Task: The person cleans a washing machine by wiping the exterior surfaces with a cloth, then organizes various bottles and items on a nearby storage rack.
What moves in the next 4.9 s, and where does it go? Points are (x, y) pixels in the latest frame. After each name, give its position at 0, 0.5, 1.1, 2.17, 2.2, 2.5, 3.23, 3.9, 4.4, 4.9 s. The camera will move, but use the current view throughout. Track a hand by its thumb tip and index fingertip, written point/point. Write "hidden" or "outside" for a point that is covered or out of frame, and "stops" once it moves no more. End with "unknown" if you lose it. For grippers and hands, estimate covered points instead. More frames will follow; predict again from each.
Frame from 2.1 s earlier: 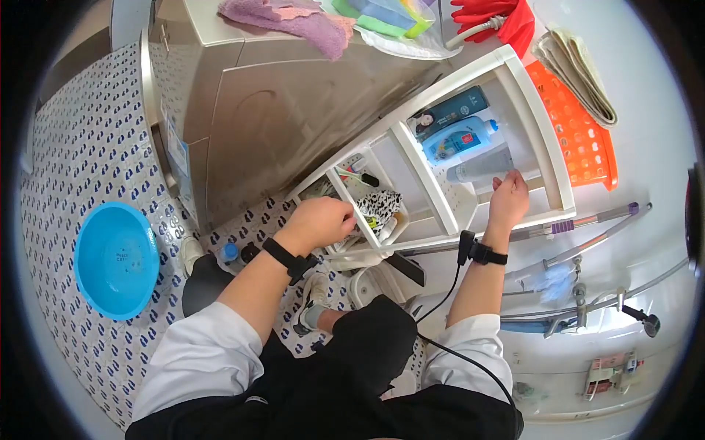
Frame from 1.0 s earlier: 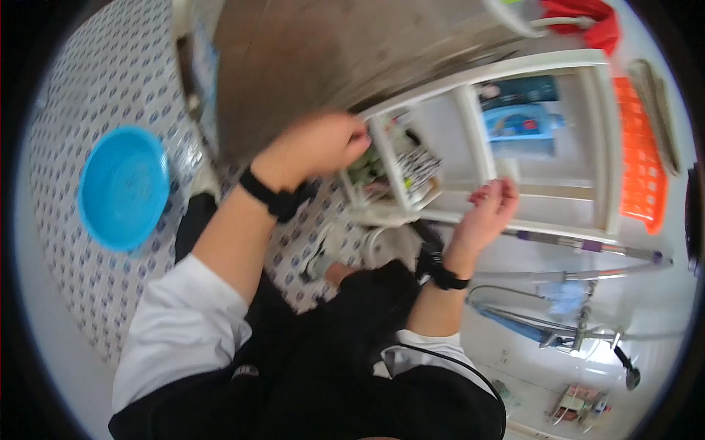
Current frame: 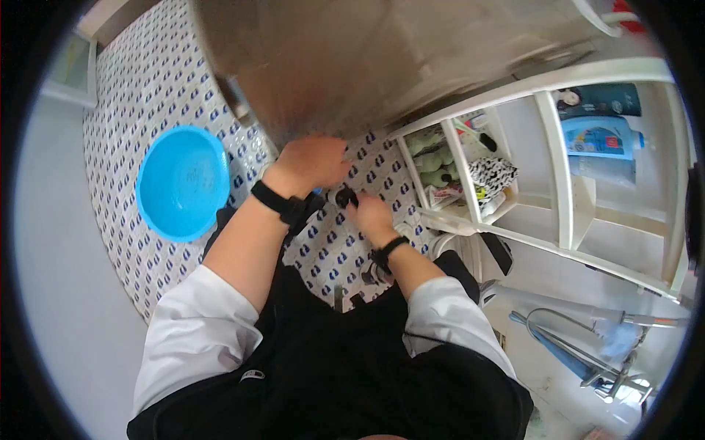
slim light blue bottle: (319, 195) (309, 185) (340, 188) (591, 117) (589, 113) (582, 105) (595, 109) stops
dark pump bottle with white label: (345, 198) (418, 234) (445, 253) hidden hidden hidden (443, 248) (632, 166) (599, 151) (600, 153)
left hand: (344, 165)/(332, 160) (301, 197)/(297, 167) (331, 184)/(332, 166) (616, 100)/(623, 93) (614, 97)/(621, 90) (605, 92)/(618, 82) (402, 240)/(400, 225) (599, 178)/(609, 145) (578, 161)/(580, 125) (613, 51)/(609, 13)
right hand: (350, 206)/(359, 201) (378, 230)/(380, 221) (406, 245)/(407, 237) (400, 233)/(403, 224) (401, 233)/(404, 224) (402, 235)/(407, 223) (440, 248)/(441, 232) (442, 188)/(439, 189) (433, 198)/(434, 195) (432, 217)/(434, 209)

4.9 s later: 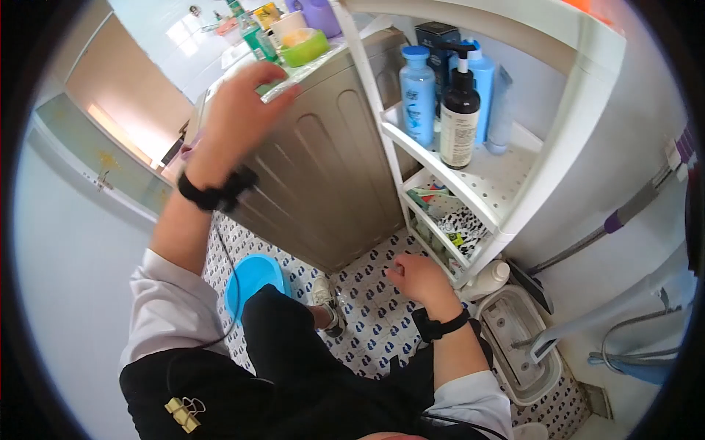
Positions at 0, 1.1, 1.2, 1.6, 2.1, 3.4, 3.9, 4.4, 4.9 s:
blue and green sponges: (268, 82) (474, 157) (482, 159) (525, 171) (535, 171) stops
left hand: (298, 91)/(284, 77) (467, 184)/(454, 142) (489, 180)/(479, 142) (506, 196)/(511, 146) (469, 181)/(465, 177) (401, 297)/(394, 295) (374, 286)/(372, 285) (364, 282)/(365, 282) (369, 291)/(371, 292)
right hand: (390, 273)/(399, 269) (369, 271)/(374, 269) (372, 272)/(377, 269) (379, 275)/(383, 275) (385, 274)/(391, 272) (418, 294)/(430, 289) (430, 222)/(445, 232) (439, 230)/(446, 221) (431, 235)/(441, 232)

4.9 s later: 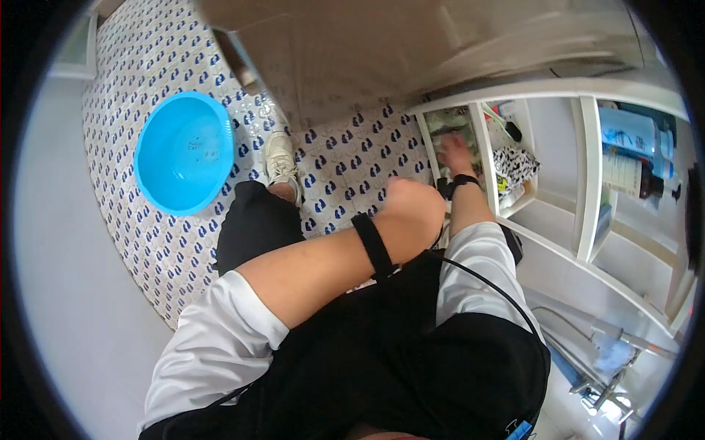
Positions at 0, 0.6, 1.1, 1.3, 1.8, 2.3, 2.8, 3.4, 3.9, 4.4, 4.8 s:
small pale green bottle: (453, 146) (453, 146) (441, 145) (452, 145) (399, 190) (356, 210) hidden hidden hidden hidden hidden
pale green bottle with black tip: (462, 163) (462, 163) (462, 163) (462, 163) (462, 163) (462, 163) (455, 159) (436, 173) (384, 225) hidden hidden
left hand: (420, 221)/(418, 220) (418, 214)/(412, 208) (406, 211)/(402, 206) (413, 212)/(409, 210) (405, 155)/(398, 149) (394, 165)/(386, 160) (408, 183)/(398, 174) (429, 177)/(418, 167) (423, 176)/(411, 170) (425, 190)/(420, 186) (404, 199)/(402, 195)
right hand: (445, 135)/(449, 133) (452, 158)/(465, 155) (445, 139)/(455, 140) (456, 141)/(469, 140) (397, 193)/(405, 191) (354, 215)/(361, 206) (465, 158)/(471, 166) (426, 177)/(436, 178) (380, 228)/(388, 227) (432, 176)/(439, 174) (456, 138)/(472, 138)

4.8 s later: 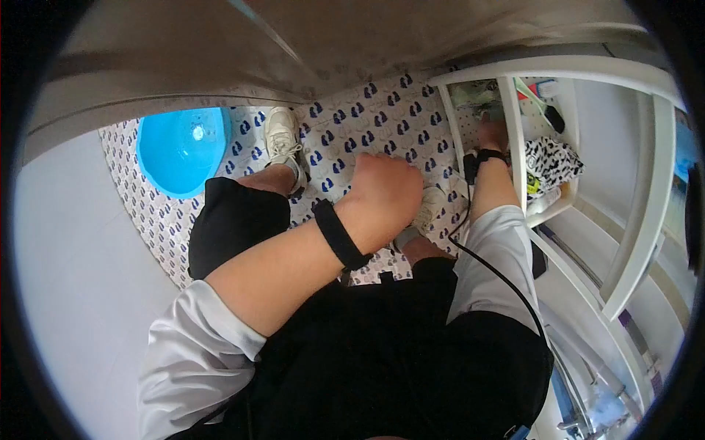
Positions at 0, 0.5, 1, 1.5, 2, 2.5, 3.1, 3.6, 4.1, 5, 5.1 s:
small pale green bottle: (491, 114) (493, 129) (420, 165) hidden hidden hidden hidden hidden hidden hidden hidden
small pale green bottle: (499, 141) (499, 141) (499, 141) (499, 141) (499, 141) (489, 133) (488, 142) (373, 174) stops
pale green plastic packet: (475, 93) (475, 93) (475, 93) (475, 93) (475, 93) (475, 93) (475, 93) (475, 93) (475, 93) (493, 109) (495, 110)
left hand: (399, 193)/(397, 188) (399, 201)/(399, 194) (395, 156)/(380, 146) (388, 161)/(377, 151) (398, 182)/(395, 180) (399, 198)/(400, 194) (419, 177)/(415, 175) (430, 201)/(434, 195) (436, 204)/(434, 200) (415, 192)/(413, 190) (412, 190)/(410, 187)
right hand: (484, 113)/(503, 114) (487, 135)/(498, 137) (418, 157)/(427, 158) (378, 176)/(390, 165) (495, 145)/(486, 150) (491, 135)/(502, 138) (491, 149)/(501, 155) (396, 181)/(408, 177) (428, 155)/(441, 152) (495, 116)/(502, 109) (492, 115)/(499, 107)

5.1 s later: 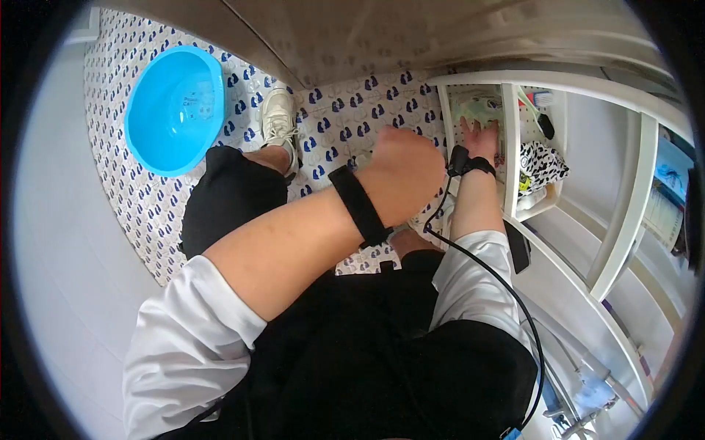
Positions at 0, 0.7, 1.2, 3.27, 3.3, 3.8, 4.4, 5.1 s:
small pale green bottle: (362, 166) (362, 166) (362, 166) (362, 166) (362, 166) (368, 165) (410, 173) (478, 127)
pale green plastic packet: (478, 109) (463, 95) stops
left hand: (415, 174)/(412, 172) (415, 182)/(411, 181) (370, 194)/(366, 183) (350, 169)/(342, 156) (353, 171)/(345, 155) (359, 167)/(356, 154) (397, 182)/(398, 162) (395, 184)/(393, 177)
right hand: (473, 114)/(479, 107) (451, 102)/(461, 92) (457, 101)/(461, 97) (481, 176)/(475, 160) (484, 177)/(478, 162) (470, 176)/(464, 164) (383, 178)/(401, 125) (466, 117)/(487, 127)

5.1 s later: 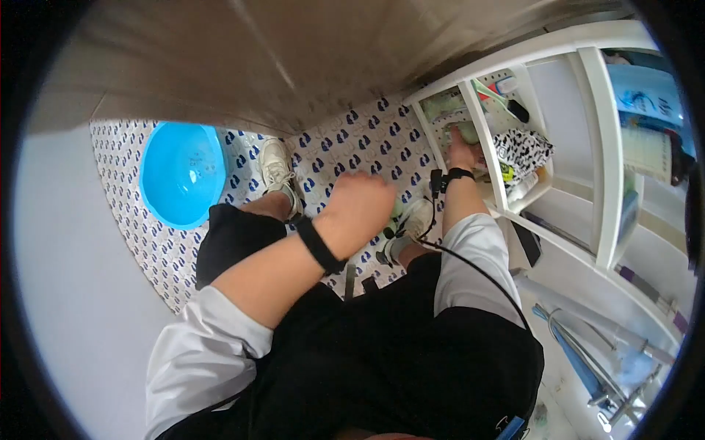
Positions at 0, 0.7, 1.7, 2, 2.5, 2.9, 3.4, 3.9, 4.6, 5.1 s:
small pale green bottle: (360, 218) (360, 218) (360, 218) (360, 218) hidden hidden hidden hidden hidden (418, 160)
pale green bottle with black tip: (391, 228) (391, 228) (391, 228) (391, 228) hidden hidden hidden (452, 137) stops
small pale green bottle: (398, 206) (398, 206) (398, 188) (461, 145) (467, 138) (471, 142) stops
left hand: (379, 204)/(377, 199) (365, 223)/(361, 208) (428, 233)/(428, 230) (430, 240)/(426, 233) (377, 221)/(377, 216) (391, 210)/(389, 208) (393, 229)/(389, 226) (385, 200)/(383, 197) (386, 215)/(387, 213) (403, 211)/(401, 209)
right hand: (451, 127)/(476, 131) (446, 131)/(459, 135) (406, 184)/(415, 181) (465, 151)/(475, 155) (463, 144)/(460, 153) (412, 195)/(412, 200) (400, 198)/(406, 197) (456, 132)/(470, 130) (344, 218)/(358, 207) (423, 171)/(433, 166)

